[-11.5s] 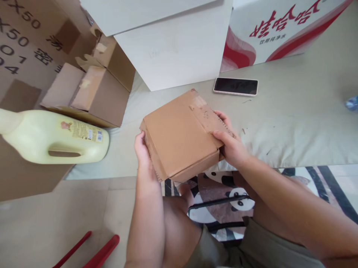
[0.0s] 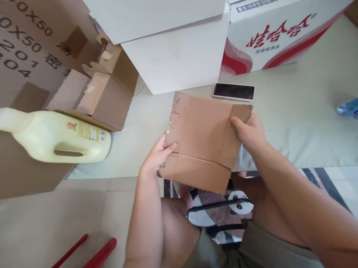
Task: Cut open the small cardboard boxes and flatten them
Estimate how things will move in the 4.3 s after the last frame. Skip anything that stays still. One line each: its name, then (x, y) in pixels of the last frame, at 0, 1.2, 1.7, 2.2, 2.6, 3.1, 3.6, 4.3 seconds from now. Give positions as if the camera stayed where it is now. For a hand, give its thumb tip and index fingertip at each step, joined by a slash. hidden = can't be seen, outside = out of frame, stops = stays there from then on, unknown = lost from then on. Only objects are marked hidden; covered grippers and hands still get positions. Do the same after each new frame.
small plain brown cardboard box: (202, 141) hidden (354, 19) (354, 19) hidden hidden hidden hidden
small brown cardboard box with tabbed flaps: (95, 100) (95, 100) (95, 100) (95, 100) (95, 100) (114, 107) (178, 144) (183, 130)
left hand: (178, 143)/(176, 133) (173, 125)/(183, 133) (169, 125)/(179, 133) (143, 138)/(149, 152) (120, 141)/(125, 158) (109, 155)/(115, 165) unknown

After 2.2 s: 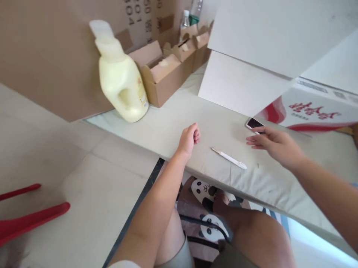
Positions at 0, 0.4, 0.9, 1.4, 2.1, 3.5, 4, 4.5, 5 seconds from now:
small brown cardboard box with tabbed flaps: (159, 74) (159, 74) (176, 86) (214, 144) (218, 135) (203, 148) (200, 151) (202, 153) (203, 153)
white craft knife: (229, 159) (229, 159) (229, 159) (229, 159) (229, 159) (229, 159) (230, 154) (257, 158) (265, 148)
left hand: (198, 123)/(194, 136) (177, 114)/(171, 130) (156, 120)/(158, 131) unknown
right hand: (252, 135)/(250, 132) (171, 103)/(166, 97) (181, 94)/(180, 87) (248, 155)/(251, 161) unknown

